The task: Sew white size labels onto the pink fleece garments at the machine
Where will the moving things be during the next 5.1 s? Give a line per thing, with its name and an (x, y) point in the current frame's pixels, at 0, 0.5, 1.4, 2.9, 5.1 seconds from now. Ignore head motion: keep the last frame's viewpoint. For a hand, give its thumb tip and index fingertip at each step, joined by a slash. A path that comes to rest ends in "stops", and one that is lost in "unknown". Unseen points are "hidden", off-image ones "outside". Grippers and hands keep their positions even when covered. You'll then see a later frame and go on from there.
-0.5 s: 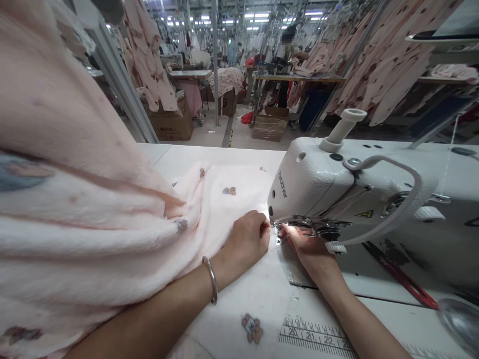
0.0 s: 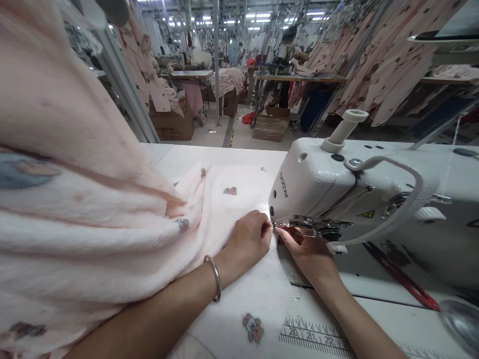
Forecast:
pink fleece garment: (120, 229) (120, 229) (141, 221) (162, 224) (117, 236)
white size label: hidden hidden hidden (275, 239) (251, 243)
left hand: (266, 227)/(268, 232) (265, 233)/(275, 234) (252, 247)/(278, 240) (257, 260)/(276, 248) (246, 254)/(251, 228)
right hand: (282, 230)/(281, 231) (279, 225)/(282, 227) (279, 287)/(271, 260) (283, 271)/(284, 251) unknown

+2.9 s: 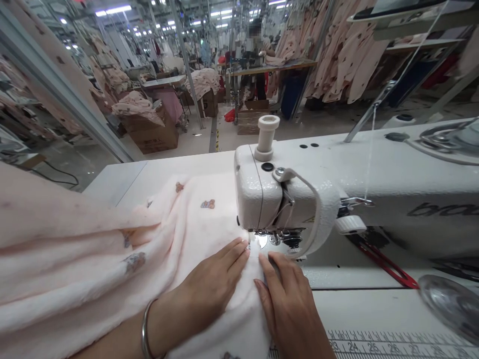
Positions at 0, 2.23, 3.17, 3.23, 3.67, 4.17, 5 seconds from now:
pink fleece garment: (112, 264) (72, 277) (39, 292) (36, 293) (64, 268) (15, 290) (2, 312)
white size label: (251, 246) (228, 255) hidden hidden hidden (197, 228) (191, 307)
left hand: (233, 274)/(252, 256) (223, 268)/(226, 239) (228, 251)/(223, 248) (221, 232)/(221, 230) (237, 201)/(234, 197) (219, 227)/(215, 231) (239, 348)/(227, 295)

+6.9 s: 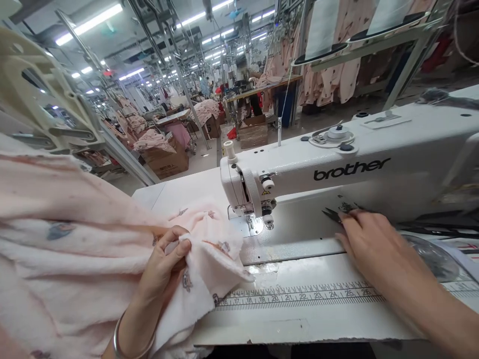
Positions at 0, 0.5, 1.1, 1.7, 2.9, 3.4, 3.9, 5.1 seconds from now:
pink fleece garment: (94, 254) (97, 257) (99, 259) (100, 257) (113, 267) (108, 262) (109, 266) (123, 258)
red thread snips: (343, 219) (308, 276) (268, 267) (330, 231) (334, 238) stops
white size label: (171, 246) (173, 247) (173, 247) (176, 247) hidden hidden hidden (233, 256)
left hand: (188, 240)/(182, 243) (190, 240)/(184, 244) (191, 240)/(186, 243) (195, 241)/(189, 245) (247, 252)/(245, 234) (208, 205)/(207, 206) (225, 226)/(226, 221) (236, 256)/(240, 241)
right hand: (332, 233)/(330, 231) (336, 260)/(314, 266) (290, 274)/(275, 276) (324, 234)/(328, 239) (298, 295)/(282, 294) (282, 314)/(267, 325) (272, 309)/(262, 322) unknown

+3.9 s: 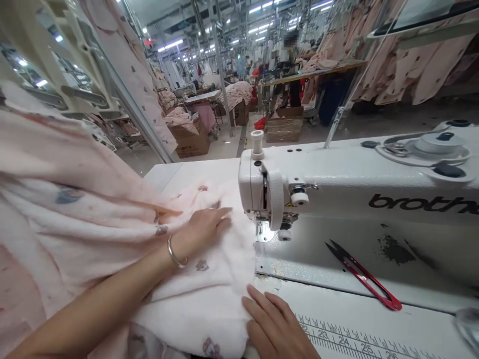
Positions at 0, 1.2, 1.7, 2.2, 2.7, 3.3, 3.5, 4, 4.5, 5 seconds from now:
pink fleece garment: (116, 234) (127, 231) (127, 231) (127, 231) (137, 234) (145, 231) (149, 229) (150, 228) (149, 229) (139, 231)
white size label: hidden (234, 261) (240, 270) (243, 277) (247, 243) (257, 248) stops
left hand: (233, 223)/(235, 218) (238, 264)/(245, 246) (238, 267)/(234, 265) (243, 271)/(239, 275) (245, 236)/(244, 239) (254, 241)/(250, 247) (255, 242)/(252, 247) (254, 241)/(251, 247) (254, 242)/(251, 246) (229, 267)/(251, 256)

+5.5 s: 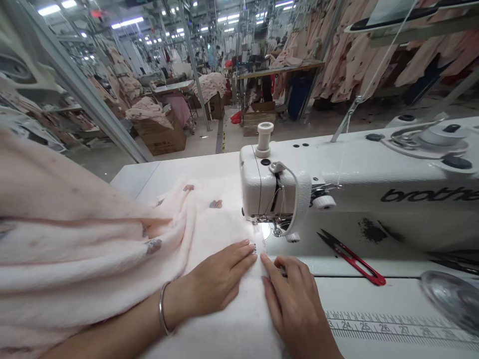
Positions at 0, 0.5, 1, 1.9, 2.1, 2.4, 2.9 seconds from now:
pink fleece garment: (120, 249) (127, 250) (124, 247) (128, 247) (130, 248) (130, 244) (128, 243)
white size label: (256, 248) (258, 247) (256, 238) (250, 232) (251, 233) (251, 231) (252, 225)
left hand: (235, 276)/(260, 257) (235, 277)/(260, 256) (233, 265)/(255, 245) (232, 259)/(257, 239) (231, 257)/(257, 239) (232, 256)/(256, 239) (235, 244)/(253, 231)
right hand: (270, 276)/(264, 256) (276, 273)/(270, 252) (289, 254)/(265, 236) (282, 264)/(258, 240) (281, 262)/(258, 239) (287, 268)/(259, 240) (287, 270)/(261, 242)

